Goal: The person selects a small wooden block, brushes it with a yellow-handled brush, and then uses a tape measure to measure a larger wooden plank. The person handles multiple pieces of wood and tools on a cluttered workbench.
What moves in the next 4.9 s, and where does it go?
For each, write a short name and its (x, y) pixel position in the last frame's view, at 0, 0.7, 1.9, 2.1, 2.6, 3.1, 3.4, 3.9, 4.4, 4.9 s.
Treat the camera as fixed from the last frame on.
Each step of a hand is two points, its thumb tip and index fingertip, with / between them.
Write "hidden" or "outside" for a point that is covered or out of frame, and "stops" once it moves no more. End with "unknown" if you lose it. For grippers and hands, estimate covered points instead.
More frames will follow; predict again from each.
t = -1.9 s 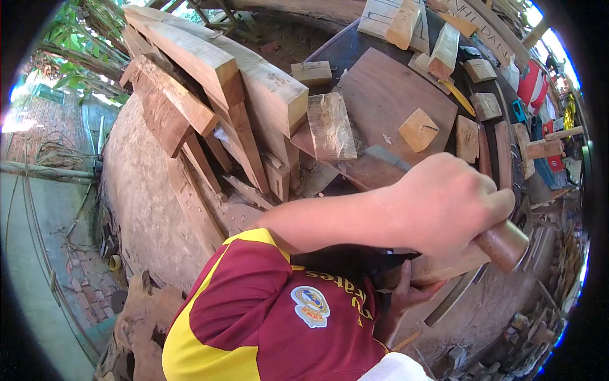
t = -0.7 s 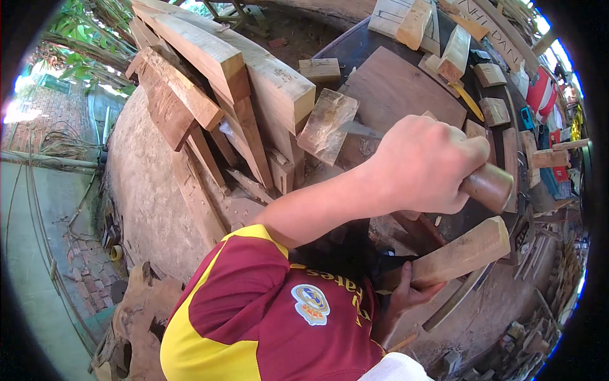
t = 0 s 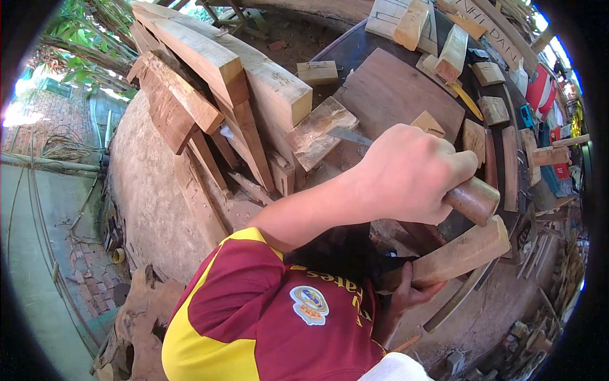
chisel with wooden handle: (423, 177) (415, 167) (414, 163) (418, 163) (415, 160) (408, 222) (315, 213) (279, 171) (282, 207) (301, 268)
thick squared wooden beam: (451, 258) (468, 270) (485, 282) (494, 299) (489, 292) (499, 282) (482, 251) (450, 187) (399, 137) (396, 152)
left hand: (439, 194)/(444, 175) (434, 187)/(434, 161) (435, 183)/(431, 158) (439, 184)/(437, 160) (436, 180)/(435, 161) (419, 238)/(424, 223) (348, 195)/(324, 198) (304, 156)/(286, 163) (294, 209)/(289, 200) (307, 275)/(309, 249)
right hand: (407, 264)/(445, 270) (428, 268)/(468, 271) (449, 266)/(488, 278) (481, 270)/(508, 294) (476, 267)/(507, 289) (460, 259)/(498, 277) (436, 250)/(479, 255) (419, 227)/(459, 208) (416, 181)/(430, 142) (301, 256)/(296, 230)

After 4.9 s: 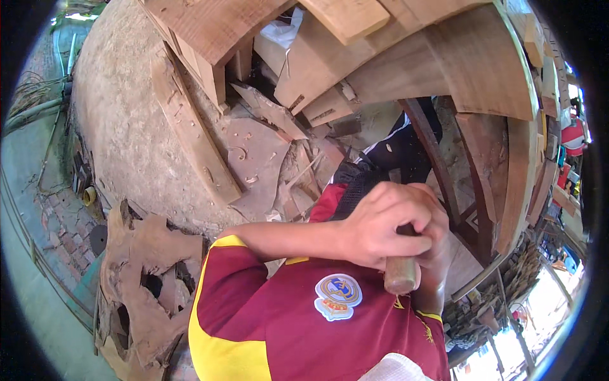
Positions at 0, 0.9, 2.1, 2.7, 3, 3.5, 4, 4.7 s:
chisel with wooden handle: (402, 259) (376, 181) (375, 162) (389, 157) stops
long narrow wooden strip: (338, 11) (338, 11) (338, 11) (338, 11) (338, 11) (338, 11) (338, 11) outside
left hand: (406, 267)/(422, 244) (379, 197)/(379, 163) (368, 145)/(370, 158) (308, 121)/(287, 120) (306, 97)/(273, 61) (253, 75)/(250, 70) outside outside
right hand: (391, 238)/(394, 208) (383, 188)/(378, 158) (371, 171)/(376, 151) (391, 169)/(395, 147) (388, 163)/(391, 142) (387, 161)/(390, 141) (380, 162)/(384, 140) (380, 165)/(386, 140)

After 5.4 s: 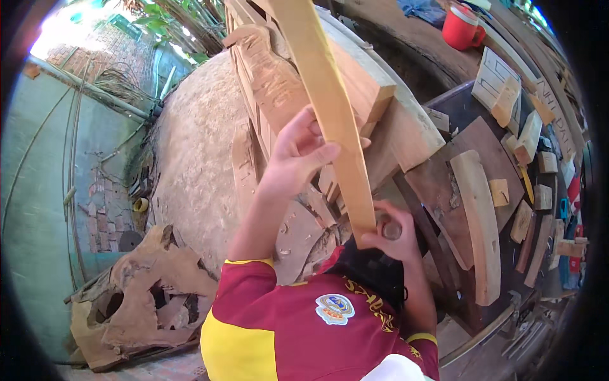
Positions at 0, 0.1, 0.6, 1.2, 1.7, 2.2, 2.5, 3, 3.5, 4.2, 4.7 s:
chisel with wooden handle: (388, 229) (384, 236) (392, 229) (364, 193) (327, 186) (317, 155) (310, 136) (298, 104) (347, 124) (442, 213) (459, 239)
long narrow wooden strip: (335, 114) (334, 108) (358, 101) (299, 103) (268, 117) (216, 159) (221, 182) (226, 181) (234, 132) (285, 93) (284, 97)
reddish wavy-edged board: (274, 84) (274, 84) (273, 83) (262, 88) (276, 87) (219, 125) (215, 149) (224, 148) (232, 99) (282, 70) (288, 68)
wide plank with knot: hidden hidden hidden hidden (286, 65) (286, 65) (277, 64) (285, 41) (321, 47) (424, 59) (466, 90)
left hand: (338, 145)/(339, 105) (339, 142)/(342, 102) (269, 115)/(278, 120) (247, 114)/(263, 112) (266, 114)/(273, 114) (217, 159)/(219, 153) (225, 182)/(223, 181) (228, 178)/(228, 178) (236, 133)/(236, 128) (286, 82)/(289, 91) (280, 73)/(263, 70)
right hand: (364, 236)/(370, 214) (356, 247)/(360, 225) (364, 235)/(370, 222) (335, 207)/(344, 200) (303, 194)/(316, 192) (295, 109)/(302, 96) (281, 100)/(280, 85) (282, 57)/(291, 54) (362, 49)/(368, 61) (519, 162)/(511, 161) (532, 204)/(523, 200)

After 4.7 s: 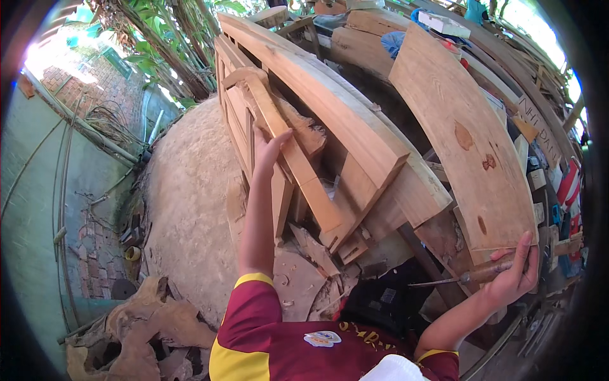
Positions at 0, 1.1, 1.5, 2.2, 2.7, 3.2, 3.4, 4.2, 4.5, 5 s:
chisel with wooden handle: (469, 277) (487, 306) (491, 318) (499, 349) (503, 370) (499, 319) (502, 307) (519, 293) stops
thick squared wooden beam: (486, 255) (486, 255) (486, 255) (486, 255) (486, 255) (486, 255) (486, 255) (487, 254) (540, 278) (541, 294)
long narrow wooden strip: (290, 152) (282, 146) (327, 145) stops
reddish wavy-edged board: (295, 124) (296, 126) (356, 163) hidden hidden hidden hidden hidden hidden hidden
wide plank with knot: (468, 143) (525, 172) (549, 204) (465, 233) (424, 172) (398, 189) (395, 191) (381, 191) (437, 245) (440, 262)
left hand: (288, 129)/(268, 124) (261, 103)/(249, 113) (476, 210)/(447, 95) (483, 228)/(489, 199) (428, 196)/(443, 142) (386, 226)/(406, 168) (381, 223)/(404, 165) (368, 229)/(392, 179) (435, 261)/(442, 238) (437, 272)/(417, 281)
right hand: (530, 235)/(521, 232) (546, 285)/(544, 276) (540, 321)/(541, 311) (458, 339)/(473, 332) unknown

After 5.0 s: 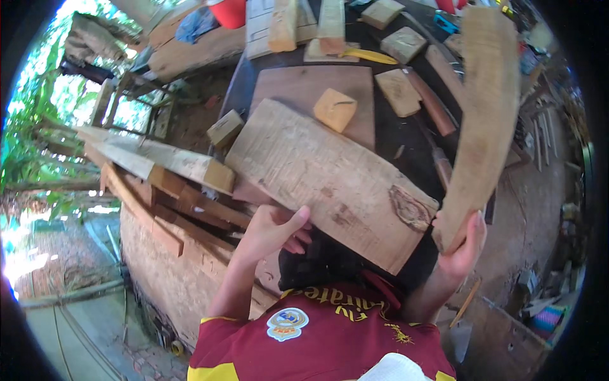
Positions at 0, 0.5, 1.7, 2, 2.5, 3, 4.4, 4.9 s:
thick squared wooden beam: (483, 129) (455, 122) (426, 43) stops
wide plank with knot: (328, 183) (343, 174) (331, 168) (328, 162) (318, 164) (308, 176) (338, 158) (338, 158)
small wooden block with bent nail: (335, 110) (335, 110) (335, 110) (335, 110) (335, 110) (335, 110) (335, 110) (329, 93)
yellow-handled brush: (364, 54) (364, 54) (364, 54) (364, 54) (364, 54) (364, 54) (361, 56) (442, 103)
left hand: (306, 209)/(306, 226) (329, 204)/(345, 207) (311, 213)/(326, 211) (314, 221)/(330, 214) (306, 224)/(325, 212) (236, 205)/(285, 192) (252, 227)/(269, 258) (338, 104)/(308, 89)
right hand: (474, 216)/(463, 197) (470, 217)/(459, 198) (383, 239)/(386, 160) (414, 210)/(397, 128) (388, 214)/(384, 126) (382, 237)/(389, 151) (367, 61)/(372, 56) (459, 101)/(469, 87)

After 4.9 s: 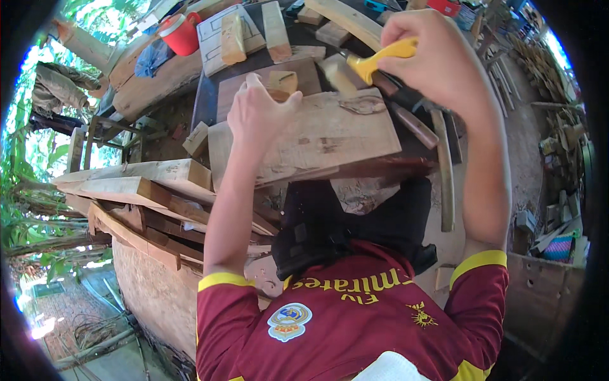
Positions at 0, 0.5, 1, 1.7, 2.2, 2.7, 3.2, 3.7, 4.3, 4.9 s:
small wooden block with bent nail: (281, 86) (319, 131) (329, 142) (327, 133) (327, 133) (326, 130) (321, 126) (315, 129) (320, 125) (321, 126)
yellow-handled brush: (369, 63) (409, 117) (373, 87) (386, 88) (388, 80) (343, 54) (372, 52) (354, 82) (383, 84) (362, 95)
left hand: (290, 93)/(262, 87) (317, 148)/(302, 117) (329, 164)/(313, 131) (324, 159)/(316, 122) (329, 155)/(316, 119) (326, 150)/(311, 121) (323, 148)/(304, 126) stops
right hand: (383, 56)/(389, 43) (394, 107)/(402, 117) (376, 73)/(379, 84) (390, 84)/(403, 77) (389, 75)/(393, 73) (339, 53)/(346, 52) (386, 34)/(384, 24) (368, 70)/(371, 58) (394, 94)/(397, 85) (377, 105)/(370, 92)

